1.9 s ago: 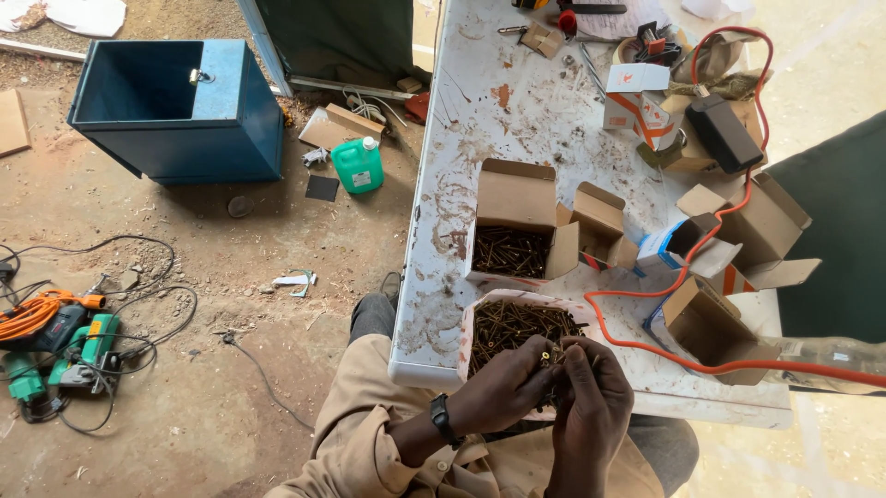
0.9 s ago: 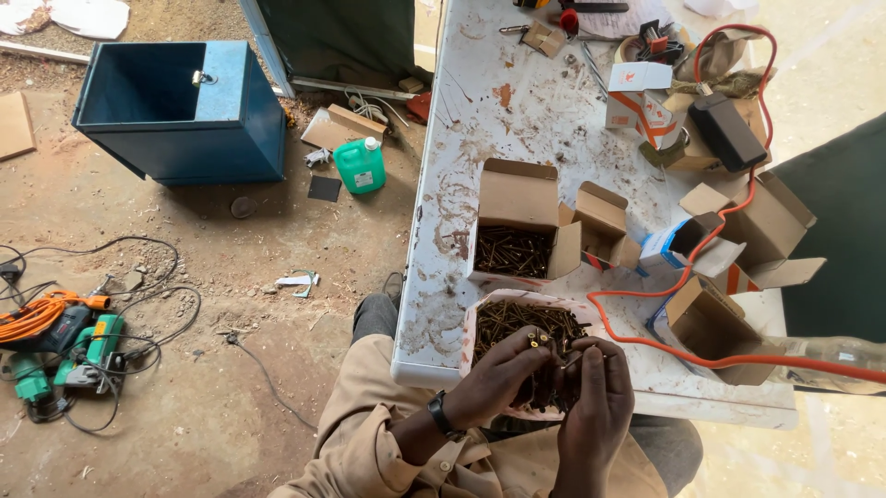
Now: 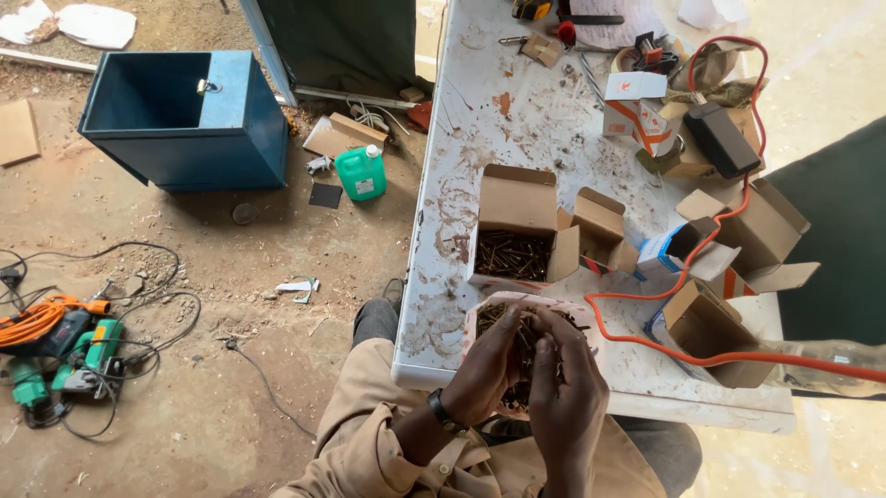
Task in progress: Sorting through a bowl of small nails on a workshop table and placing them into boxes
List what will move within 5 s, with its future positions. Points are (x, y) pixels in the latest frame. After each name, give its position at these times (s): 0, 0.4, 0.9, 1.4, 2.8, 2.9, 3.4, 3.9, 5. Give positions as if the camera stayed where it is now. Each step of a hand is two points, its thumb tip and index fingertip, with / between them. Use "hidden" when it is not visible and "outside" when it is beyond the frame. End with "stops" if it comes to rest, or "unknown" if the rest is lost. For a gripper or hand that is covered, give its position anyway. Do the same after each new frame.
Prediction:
first bunch of brass screws: (526, 325) (531, 340) (528, 352) (535, 238) hidden hidden hidden hidden hidden
left hand: (521, 312)/(548, 324) (550, 348)/(557, 343) (553, 362)/(561, 352) (539, 251)/(552, 234) (509, 249)/(519, 261) (509, 250)/(516, 264) (491, 295)/(504, 290) (460, 306)/(468, 298) (459, 305)/(466, 300)
right hand: (549, 341)/(545, 313) (552, 356)/(548, 313) (532, 384)/(531, 329) (515, 378)/(535, 336) (511, 366)/(517, 338) (513, 365)/(516, 337) (536, 360)/(540, 342) (520, 358)/(521, 353) (493, 364)/(488, 354)

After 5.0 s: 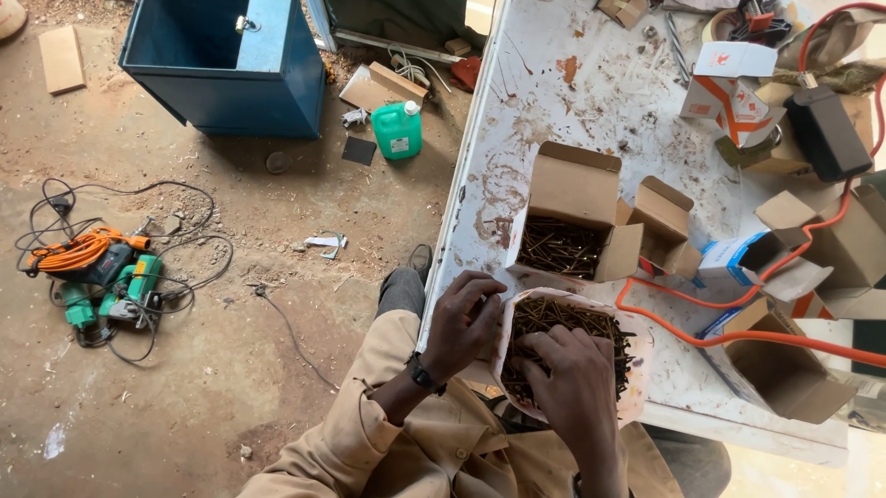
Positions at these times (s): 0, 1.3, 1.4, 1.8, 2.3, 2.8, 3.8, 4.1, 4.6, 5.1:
second bunch of brass screws: hidden hidden hidden hidden (558, 323) (600, 336) (574, 336) (593, 347) (643, 376) (626, 369)
right hand: (524, 361)/(520, 349) (591, 336)/(598, 327) (566, 333)/(573, 316) (559, 333)/(562, 321) (573, 334)/(570, 329) (572, 330)/(573, 315) (574, 343)/(590, 348) (569, 343)/(584, 361) (661, 355)/(643, 368) (576, 362)/(583, 339)

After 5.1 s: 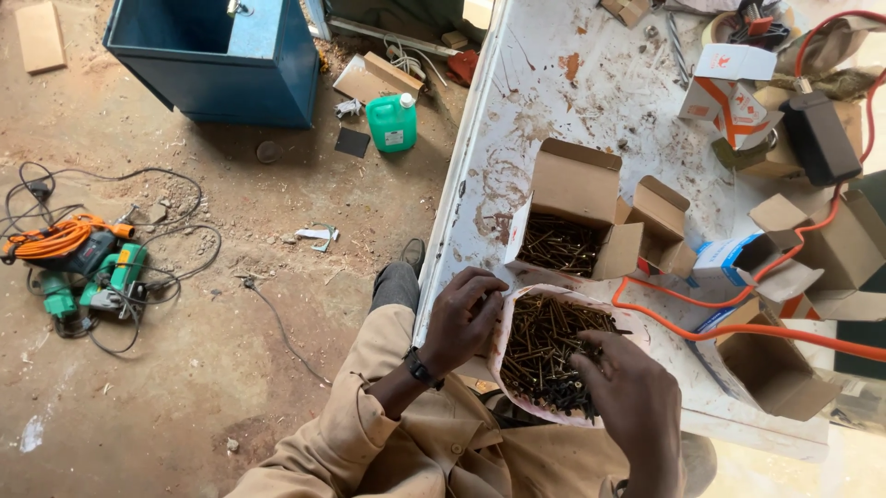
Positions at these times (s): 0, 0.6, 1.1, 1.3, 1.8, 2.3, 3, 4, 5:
second bunch of brass screws: (626, 368) (607, 360) (599, 351) (596, 347) (587, 338) (568, 333) (643, 379) (583, 375) hidden
right hand: (574, 359)/(581, 337) (603, 351)/(607, 350) (551, 321)/(551, 310) (543, 305)/(548, 302) (582, 334)/(580, 334) (545, 327)/(548, 316) (653, 367)/(635, 364) (563, 378)/(565, 366) (590, 373)/(593, 360)

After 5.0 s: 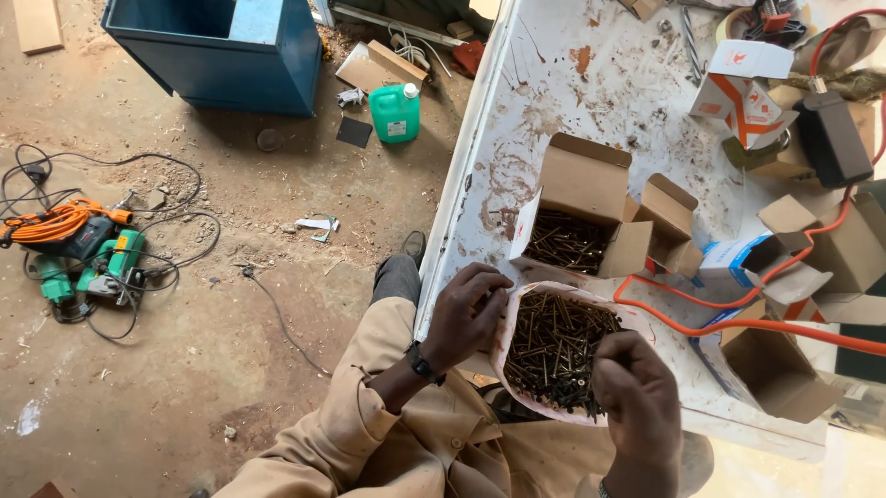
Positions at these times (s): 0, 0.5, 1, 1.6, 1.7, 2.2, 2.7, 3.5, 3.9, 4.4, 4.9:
second bunch of brass screws: hidden hidden (628, 350) hidden hidden hidden hidden (623, 370) (610, 360) (608, 367) hidden
right hand: (598, 373)/(602, 359) (559, 339)/(575, 326) (620, 356)/(625, 343) (589, 348)/(593, 324) (585, 346)/(584, 328) (582, 341)/(588, 335) (578, 346)/(578, 338) (622, 350)/(618, 348) (619, 371)/(625, 361) (609, 341)/(606, 337) (559, 331)/(561, 328)

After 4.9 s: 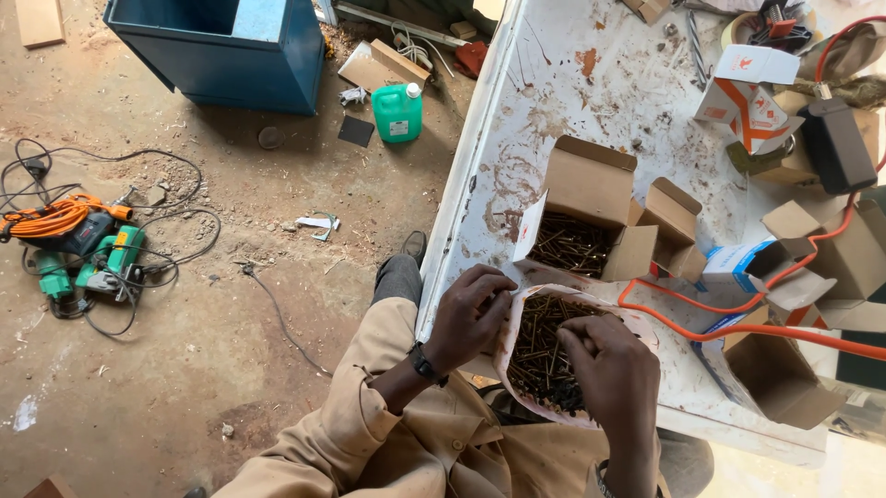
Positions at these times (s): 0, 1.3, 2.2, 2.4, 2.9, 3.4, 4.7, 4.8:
right hand: (564, 333)/(565, 330) (562, 329)/(568, 332) (619, 355)/(608, 347) (612, 346)/(604, 339) (569, 387)/(554, 369) (549, 377)/(549, 374) (537, 354)/(536, 347) (544, 353)/(541, 347)

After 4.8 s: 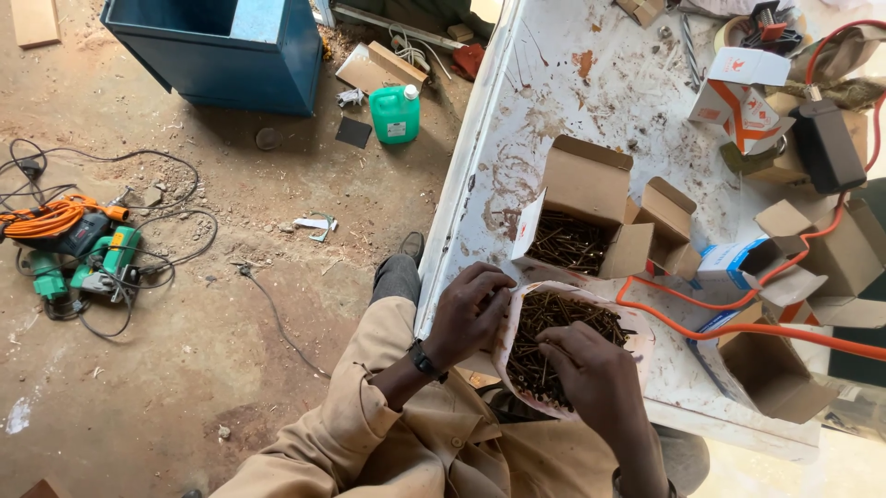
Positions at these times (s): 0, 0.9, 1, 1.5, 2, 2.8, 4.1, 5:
second bunch of brass screws: hidden (651, 378) (638, 372) (622, 352) (628, 357) (638, 365) (598, 351) (591, 372)
left hand: (507, 289)/(512, 284) (509, 288)/(514, 285) (508, 289)/(512, 284) (508, 289)/(514, 284) (508, 289)/(513, 286) (509, 291)/(515, 286) (581, 380)/(592, 370) (623, 354)/(626, 339)
right hand: (543, 347)/(540, 341) (659, 343)/(643, 333) (652, 340)/(618, 334) (634, 320)/(618, 319) (573, 348)/(569, 333) (642, 334)/(631, 344) (614, 338)/(615, 317) (612, 342)/(598, 299)

